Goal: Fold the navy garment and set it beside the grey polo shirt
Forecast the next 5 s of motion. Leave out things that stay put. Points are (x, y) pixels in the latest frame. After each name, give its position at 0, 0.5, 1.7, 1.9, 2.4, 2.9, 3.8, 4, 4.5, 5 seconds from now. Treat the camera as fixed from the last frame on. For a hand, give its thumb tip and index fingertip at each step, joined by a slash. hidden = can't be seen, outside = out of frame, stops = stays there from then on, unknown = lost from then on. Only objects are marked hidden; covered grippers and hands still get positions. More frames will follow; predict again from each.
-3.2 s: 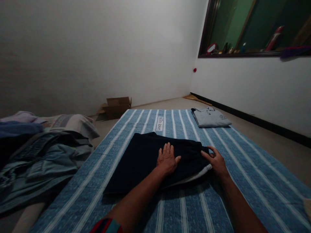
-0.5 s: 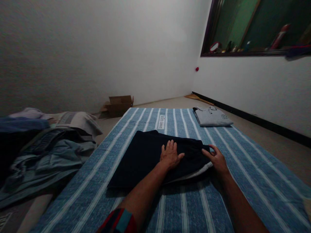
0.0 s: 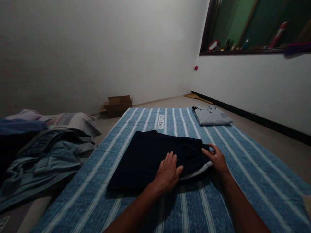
navy garment: (156, 160) (156, 160) (156, 160) (157, 160) (155, 161) (145, 162) (143, 160) (142, 162) (141, 163) (146, 160)
left hand: (181, 166)/(176, 156) (183, 171)/(178, 160) (176, 152)/(173, 145) (176, 144)/(173, 140) (166, 139)/(172, 139) (153, 148)/(166, 144) unknown
right hand: (203, 149)/(207, 145) (202, 150)/(207, 145) (202, 151)/(208, 143) (201, 154)/(206, 143) (181, 145)/(186, 126) (159, 159)/(164, 142) (135, 166)/(136, 143) (136, 165)/(136, 144) (133, 173)/(132, 157) (135, 201)/(141, 176)

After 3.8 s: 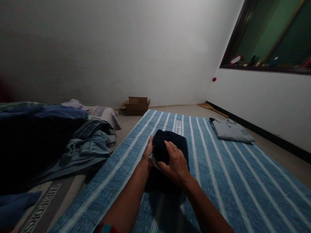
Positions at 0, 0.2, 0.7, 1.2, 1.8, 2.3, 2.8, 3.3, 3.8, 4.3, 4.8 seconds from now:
right hand: (161, 162)/(164, 142) (161, 162)/(162, 143) (161, 169)/(161, 154) (155, 196)/(162, 173) (152, 197)/(160, 177) (156, 200)/(157, 180) (158, 202)/(158, 185) (158, 205)/(157, 188) (157, 203)/(157, 189) (157, 202)/(157, 188) (159, 205)/(157, 191)

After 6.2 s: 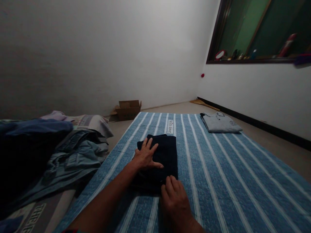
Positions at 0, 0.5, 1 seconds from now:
left hand: (162, 167)/(157, 144) (160, 161)/(156, 143) (178, 147)/(177, 140)

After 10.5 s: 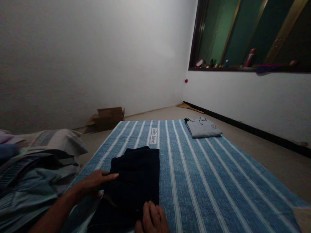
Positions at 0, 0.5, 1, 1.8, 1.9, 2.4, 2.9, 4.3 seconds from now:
navy garment: (132, 184) (132, 184) (132, 184) (132, 184) (132, 184) (132, 184) (134, 194) (142, 167)
right hand: (143, 222)/(138, 224) (142, 221)/(138, 222) (141, 222)/(137, 223) (143, 230)/(138, 225) (143, 230)/(137, 226) outside/(137, 232) (159, 200)/(164, 190) (158, 177)/(159, 163)

